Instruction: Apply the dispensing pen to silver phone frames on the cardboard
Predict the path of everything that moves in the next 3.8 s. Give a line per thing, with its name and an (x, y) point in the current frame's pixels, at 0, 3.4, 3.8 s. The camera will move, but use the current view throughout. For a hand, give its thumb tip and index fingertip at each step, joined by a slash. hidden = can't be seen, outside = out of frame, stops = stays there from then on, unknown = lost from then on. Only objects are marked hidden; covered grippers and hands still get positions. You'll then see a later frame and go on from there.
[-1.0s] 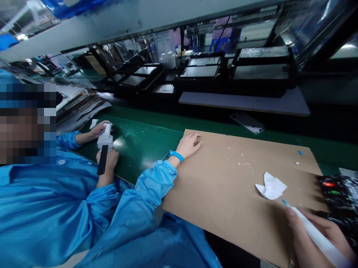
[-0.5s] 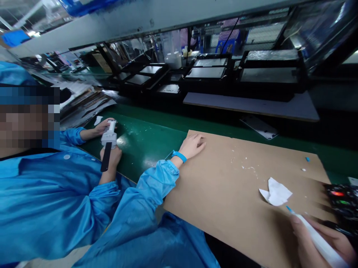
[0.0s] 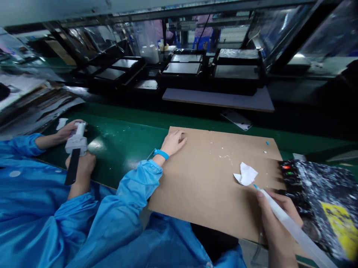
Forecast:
white dispensing pen with blue tip: (291, 226) (295, 234) (294, 229)
left hand: (184, 138)/(184, 135) (167, 127)/(163, 133) (170, 129)/(166, 129)

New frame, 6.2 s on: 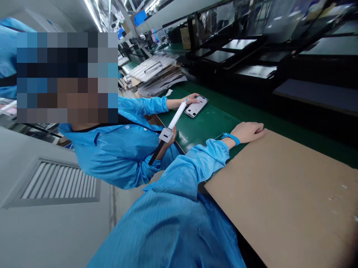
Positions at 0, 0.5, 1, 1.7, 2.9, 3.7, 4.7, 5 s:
white dispensing pen with blue tip: hidden hidden hidden hidden outside outside stops
silver phone frame: (196, 106) (196, 106) (232, 116) (274, 155) (280, 205) (279, 202) stops
left hand: (266, 130)/(258, 136) (266, 130)/(259, 135) (247, 129)/(242, 115) (258, 160)/(259, 138) (288, 198)/(310, 181) (287, 195)/(304, 177) (287, 195)/(306, 179) (289, 197)/(307, 179)

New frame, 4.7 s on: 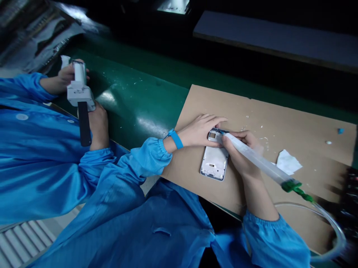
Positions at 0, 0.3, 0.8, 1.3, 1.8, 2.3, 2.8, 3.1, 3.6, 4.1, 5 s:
white dispensing pen with blue tip: (257, 160) (257, 158) (257, 160) (259, 160) (261, 159) (265, 162) (265, 161) (267, 162) (270, 163) (270, 163) (263, 161)
right hand: (222, 136)/(229, 136) (223, 136)/(229, 136) (224, 137)/(230, 137) (225, 136)/(231, 138) (226, 136)/(232, 138) (225, 136)/(233, 139) (226, 136)/(233, 140) (225, 136)/(233, 140) (226, 136)/(233, 141) (226, 137)/(233, 141) (226, 137)/(230, 140)

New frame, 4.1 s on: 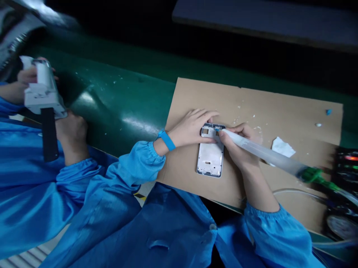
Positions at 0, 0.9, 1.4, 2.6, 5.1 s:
white dispensing pen with blue tip: (266, 154) (259, 152) (258, 151) (255, 151) (272, 150)
right hand: (219, 131)/(227, 135) (219, 132)/(223, 134) (218, 131)/(223, 133) (217, 131)/(222, 132) (234, 124)/(237, 127)

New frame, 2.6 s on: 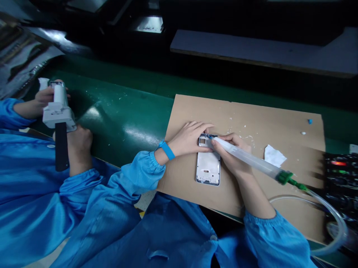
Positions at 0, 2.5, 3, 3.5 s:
white dispensing pen with blue tip: (248, 159) (262, 157) (259, 157) (256, 156)
silver phone frame: (208, 160) (213, 157) (215, 156) (210, 159)
right hand: (213, 141)/(218, 141) (227, 134)/(231, 137) unknown

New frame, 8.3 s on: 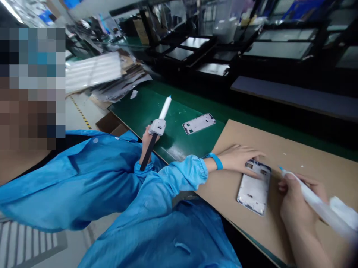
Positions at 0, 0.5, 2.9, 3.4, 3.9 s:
white dispensing pen with blue tip: (323, 211) (321, 208) (350, 232) (340, 227) (331, 221)
silver phone frame: (254, 187) (250, 185) (269, 199) (263, 198) (262, 198)
left hand: (258, 176)/(265, 158) (254, 176)/(263, 158) (266, 184)/(277, 167) (266, 189)/(261, 173) (266, 189)/(263, 173)
right hand: (280, 171)/(287, 175) (271, 171)/(275, 175) (307, 194)/(316, 202) (281, 182)/(288, 187) (276, 180)/(281, 186)

